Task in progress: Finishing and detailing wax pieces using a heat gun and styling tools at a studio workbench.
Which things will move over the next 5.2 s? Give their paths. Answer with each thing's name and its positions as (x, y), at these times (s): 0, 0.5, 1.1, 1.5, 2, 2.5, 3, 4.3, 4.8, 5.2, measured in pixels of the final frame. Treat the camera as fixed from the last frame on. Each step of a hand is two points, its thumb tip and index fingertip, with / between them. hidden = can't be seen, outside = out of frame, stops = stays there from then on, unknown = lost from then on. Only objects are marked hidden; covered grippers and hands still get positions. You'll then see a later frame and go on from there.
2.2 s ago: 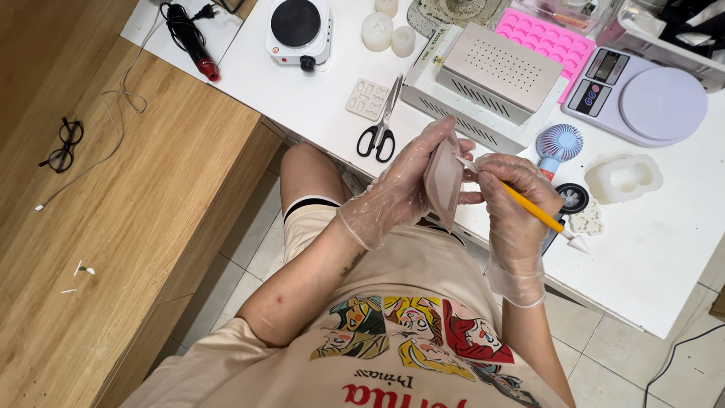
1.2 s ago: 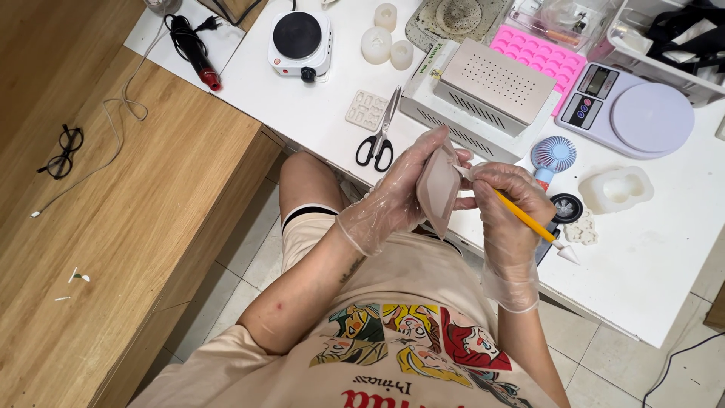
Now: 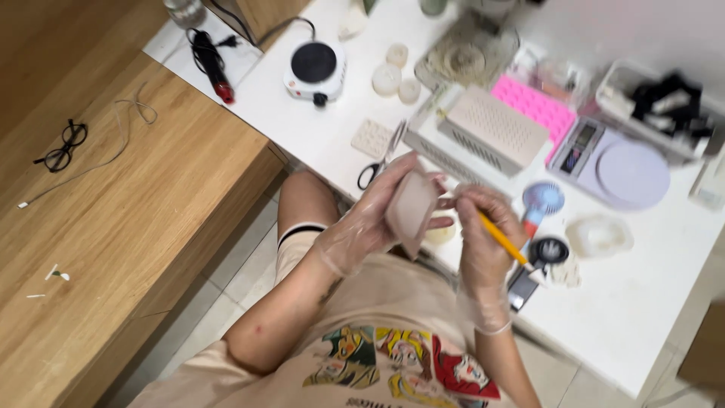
dusty pink silicone tag mold: (411, 211) (205, 256) (258, 213) (290, 213) (301, 209) (300, 214) (304, 218) (228, 235) (184, 264) (215, 230)
white hexagonal wax piece: (412, 209) (205, 255) (258, 213) (290, 212) (301, 208) (298, 213) (302, 217) (228, 234) (183, 263) (215, 230)
yellow-handled sculpting tool: (501, 238) (341, 203) (364, 178) (372, 193) (374, 187) (382, 181) (380, 179) (310, 190) (282, 201) (279, 227)
left hand: (410, 155)/(441, 178) (182, 234)/(205, 231) (229, 175)/(275, 167) (263, 167)/(311, 158) (277, 164)/(325, 162) (275, 166)/(327, 164) (282, 170)/(333, 172) (183, 201)/(232, 173) (136, 243)/(172, 208) (157, 219)/(174, 181)
right hand: (464, 203)/(465, 197) (300, 191)/(292, 200) (339, 157)/(325, 174) (338, 170)/(329, 153) (354, 164)/(338, 152) (355, 162)/(347, 176) (359, 163)/(354, 172) (278, 185)/(276, 181) (246, 201)/(243, 205) (246, 228)/(242, 236)

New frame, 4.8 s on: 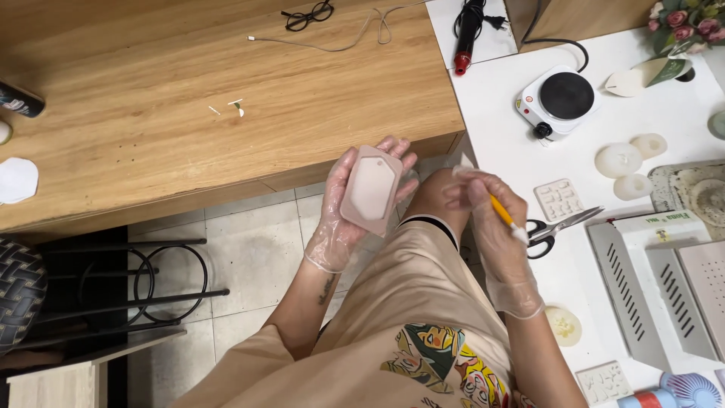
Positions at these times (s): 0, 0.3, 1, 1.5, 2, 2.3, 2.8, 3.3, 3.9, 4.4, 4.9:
dusty pink silicone tag mold: (370, 189) (415, 184) (577, 197) (621, 261) (666, 286) (667, 290) (632, 336) (640, 319) (631, 323) (633, 322) (620, 320)
white hexagonal wax piece: (370, 188) (415, 184) (577, 197) (621, 261) (666, 286) (667, 290) (633, 337) (640, 319) (633, 321) (633, 322) (621, 319)
yellow-handled sculpting tool: (497, 206) (467, 222) (616, 264) (713, 335) outside outside outside outside outside (721, 358) (710, 355)
left hand: (356, 147)/(397, 140) (389, 142)/(415, 121) (318, 201)/(319, 195) (616, 184)/(646, 222) (685, 229)/(694, 256) (686, 241)/(693, 261) (690, 315)/(664, 307) (680, 277)/(667, 290) (672, 275)/(665, 288) (686, 292)/(670, 303) (666, 282)/(654, 298)
right hand: (469, 184)/(453, 182) (445, 202)/(424, 203) (601, 235)/(585, 215) (694, 287)/(674, 270) outside/(709, 320) outside/(718, 326) (710, 316)/(703, 318) outside/(710, 324) (720, 323)/(706, 325) (709, 317)/(691, 320) (696, 313)/(678, 314)

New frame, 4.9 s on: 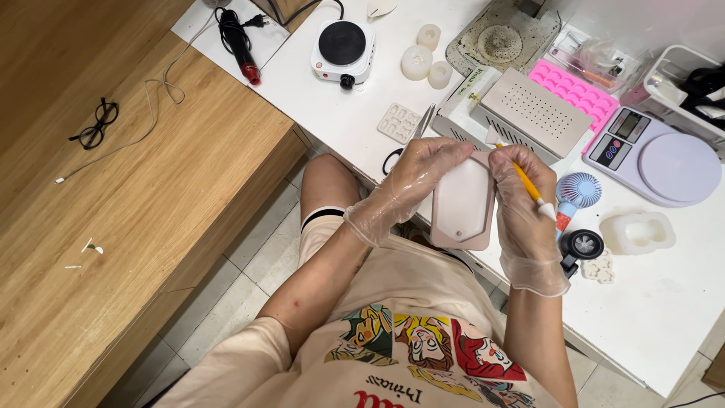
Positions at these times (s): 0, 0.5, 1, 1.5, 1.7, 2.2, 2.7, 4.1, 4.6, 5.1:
dusty pink silicone tag mold: (462, 199) (457, 185) (460, 188) (466, 189) (464, 190) (464, 193) (459, 193) (467, 208) stops
left hand: (466, 148)/(475, 162) (461, 136)/(469, 148) (456, 138)/(472, 153) (457, 142)/(466, 149) (455, 141)/(468, 151) (451, 140)/(461, 156) (444, 136)/(467, 152) (442, 176)/(461, 166) (446, 178)/(459, 165) (448, 178)/(467, 164)
right hand: (496, 156)/(489, 165) (487, 160)/(480, 170) (496, 158)/(483, 167) (499, 157)/(488, 168) (497, 158)/(486, 168) (497, 159)/(485, 169) (491, 157)/(477, 164) (475, 163)/(470, 170) (475, 161)/(473, 167) (478, 157)/(472, 166)

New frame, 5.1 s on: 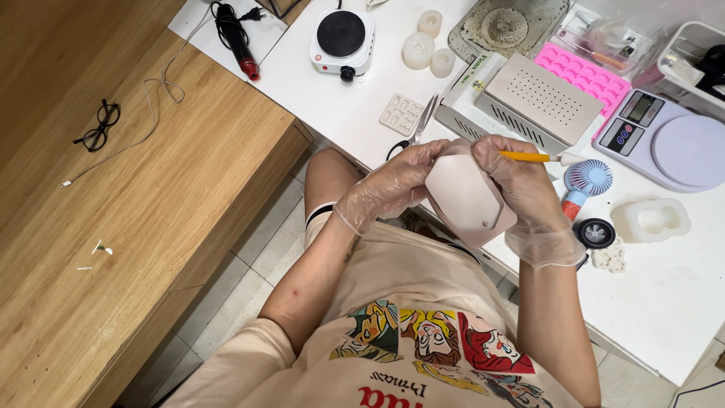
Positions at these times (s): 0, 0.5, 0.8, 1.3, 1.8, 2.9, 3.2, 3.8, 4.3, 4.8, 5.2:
dusty pink silicone tag mold: (469, 195) (464, 197) (467, 188) (457, 156) (465, 157) (454, 137) (453, 137) (457, 151) (455, 153) (517, 82) (532, 94)
white hexagonal wax piece: (463, 193) (459, 195) (463, 186) (455, 155) (465, 158) (459, 140) (462, 136) (481, 143) (522, 137) (617, 157) (628, 153)
yellow-handled sculpting tool: (524, 156) (514, 154) (506, 149) (558, 187) (558, 180) (491, 163) (481, 162) (499, 158) (577, 147) (689, 185) (699, 174)
left hand: (448, 170)/(468, 154) (439, 184)/(461, 165) (441, 167)/(459, 147) (428, 146)/(434, 125) (440, 156)/(449, 129) (434, 148)/(444, 130) (442, 143)/(450, 128) (439, 151)/(447, 139) (434, 150)/(443, 144) (504, 69)/(504, 60) (555, 81)/(548, 45)
right hand: (479, 147)/(472, 156) (468, 150)/(463, 159) (474, 140)/(471, 139) (521, 153)/(509, 155) (527, 148)/(522, 148) (435, 170)/(476, 139) (453, 159)/(471, 136) (486, 139)/(491, 135) (548, 128)/(556, 124) (661, 156)/(662, 151) (671, 149)/(674, 140)

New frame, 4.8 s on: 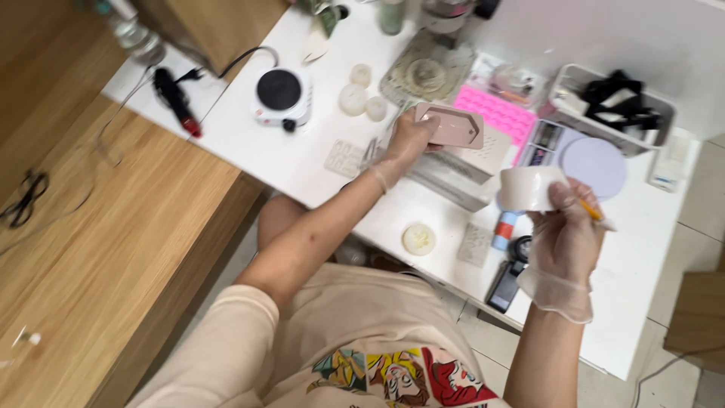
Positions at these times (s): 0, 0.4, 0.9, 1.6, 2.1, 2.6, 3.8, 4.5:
dusty pink silicone tag mold: (450, 126) (467, 135) (451, 135) stops
white hexagonal wax piece: (532, 189) (540, 186) (475, 178) (391, 183) (245, 203) (266, 149) (339, 205) (349, 199)
yellow-handled sculpting tool: (589, 210) (596, 200) (523, 170) (441, 161) (285, 153) hidden (608, 254) (524, 190)
left hand: (436, 117)/(435, 109) (476, 127)/(467, 98) (426, 149)/(467, 166) (378, 187)/(383, 181) (215, 233)/(221, 218) (166, 253)/(210, 226) (320, 171)/(348, 170) (336, 162)/(358, 170)
right hand: (565, 187)/(565, 183) (570, 181)/(571, 174) (504, 163)/(509, 153) (419, 158)/(415, 152) (254, 170)/(262, 165) (229, 105)/(229, 104) (595, 258)/(595, 282) (600, 181)/(601, 178)

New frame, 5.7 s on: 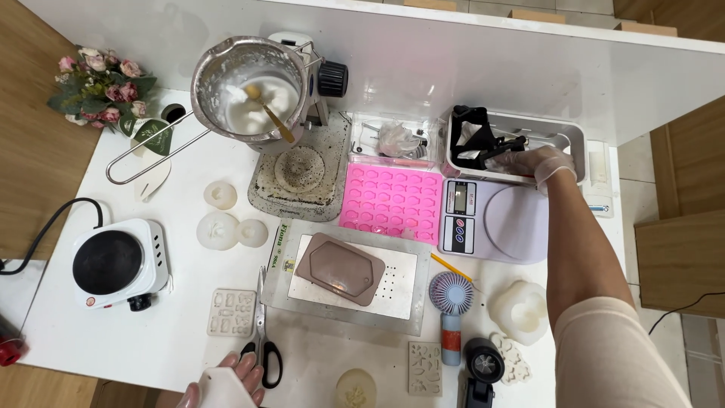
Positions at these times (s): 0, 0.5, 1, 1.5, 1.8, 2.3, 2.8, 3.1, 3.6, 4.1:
dusty pink silicone tag mold: (340, 269) (340, 269) (340, 269) (340, 269) (340, 269) (319, 277) (265, 333) (328, 344) (311, 338) (311, 338)
white hexagonal wax piece: (227, 391) (226, 395) outside outside outside outside outside (268, 405) (348, 270) (367, 250)
left hand: (191, 382)/(233, 359) (187, 374)/(233, 352) (179, 399)/(225, 372) outside/(254, 375) outside/(236, 401) outside outside (232, 381)/(274, 355) (359, 251)/(368, 240) (382, 264)/(381, 216)
right hand: (498, 162)/(533, 168) (541, 149)/(544, 148) (639, 94)/(626, 88) (505, 259)/(523, 229) (446, 271)/(467, 247) (316, 310)/(364, 241) (277, 343)/(257, 307) (328, 361)/(346, 352) (418, 283)/(420, 279) (408, 289)/(428, 261)

